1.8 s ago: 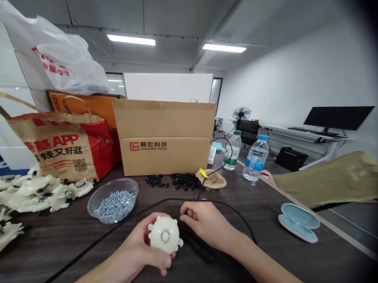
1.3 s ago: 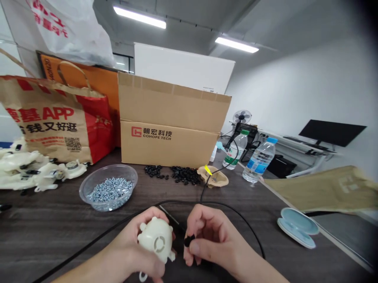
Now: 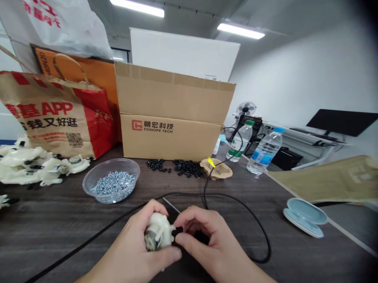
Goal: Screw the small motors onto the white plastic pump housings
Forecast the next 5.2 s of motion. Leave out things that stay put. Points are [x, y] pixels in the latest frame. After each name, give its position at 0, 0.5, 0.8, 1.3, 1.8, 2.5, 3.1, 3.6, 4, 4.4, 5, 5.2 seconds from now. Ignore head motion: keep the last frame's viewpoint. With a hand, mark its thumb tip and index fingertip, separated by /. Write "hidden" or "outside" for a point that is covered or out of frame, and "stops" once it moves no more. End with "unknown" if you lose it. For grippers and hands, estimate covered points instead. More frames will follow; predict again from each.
white plastic pump housing with motor: [158, 233] [161, 240] [161, 247] [165, 245] [164, 247] [165, 247] [163, 248] [164, 245] [161, 245] [163, 248] [166, 250] [166, 252]
small black rubber mount: [178, 232] [181, 224] [179, 229] hidden hidden hidden hidden hidden [181, 231] [182, 233] [184, 228] [186, 231]
small silver screw: hidden hidden hidden hidden hidden hidden hidden [198, 216] [188, 232] [185, 237] stops
left hand: [176, 252]/[168, 226] [165, 280]/[170, 230] [157, 273]/[181, 221] outside/[186, 232] outside/[190, 233] outside/[187, 234] outside/[183, 232] outside/[180, 227] outside/[175, 226] outside/[183, 229] outside/[182, 216] outside/[182, 215]
right hand: [176, 235]/[174, 232] [182, 227]/[180, 225] [184, 230]/[188, 228] [186, 211]/[186, 219] [104, 185]/[110, 182] [108, 176]/[112, 172] [115, 165]/[119, 166] [185, 216]/[195, 221] [186, 236]/[187, 237] [182, 238]/[184, 242] [180, 241]/[183, 226] [182, 242]/[180, 230]

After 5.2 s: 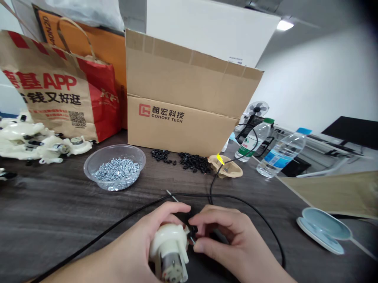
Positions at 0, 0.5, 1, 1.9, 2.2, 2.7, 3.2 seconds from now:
white plastic pump housing with motor: [169, 251] [170, 255] [169, 262] [168, 249] [168, 252] [167, 257] [168, 250]
small silver screw: [192, 240] [192, 244] [189, 249] hidden hidden hidden hidden
left hand: outside/[188, 212] outside/[190, 220] outside/[200, 247] outside/[191, 232] [167, 281]/[189, 230] outside/[191, 227] outside/[187, 225]
right hand: [189, 244]/[187, 229] [187, 247]/[185, 238] [186, 249]/[183, 248] [204, 243]/[189, 250] [196, 228]/[191, 223] [201, 232]/[186, 235] [203, 236]/[186, 236]

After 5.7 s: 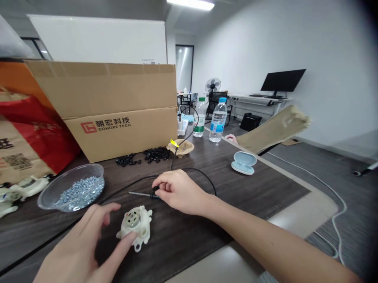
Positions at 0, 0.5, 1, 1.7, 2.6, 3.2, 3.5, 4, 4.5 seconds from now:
white plastic pump housing with motor: [135, 225] [137, 216] [124, 217] [126, 225] [120, 222] [119, 219] [122, 223] [123, 225] [126, 226]
small black rubber mount: hidden [153, 195] [146, 201] hidden [140, 200] [145, 194] [140, 202] stops
small silver screw: hidden hidden [146, 202] hidden hidden hidden hidden hidden [140, 209]
right hand: [158, 192]/[152, 191] [158, 195]/[150, 195] [149, 201]/[140, 203] [150, 207]/[140, 211] [151, 198]/[143, 207] [153, 195]/[142, 203] [150, 203]/[140, 211] [141, 211]/[135, 215] [143, 210]/[139, 215]

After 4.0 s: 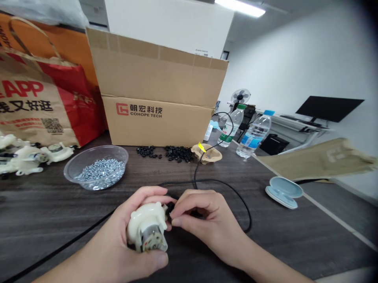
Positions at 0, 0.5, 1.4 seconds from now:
left hand: [168, 259]/[169, 196] [161, 257]/[169, 196] [157, 256]/[167, 188]
right hand: [171, 219]/[169, 224] [172, 217]/[170, 224] [168, 223]/[164, 205]

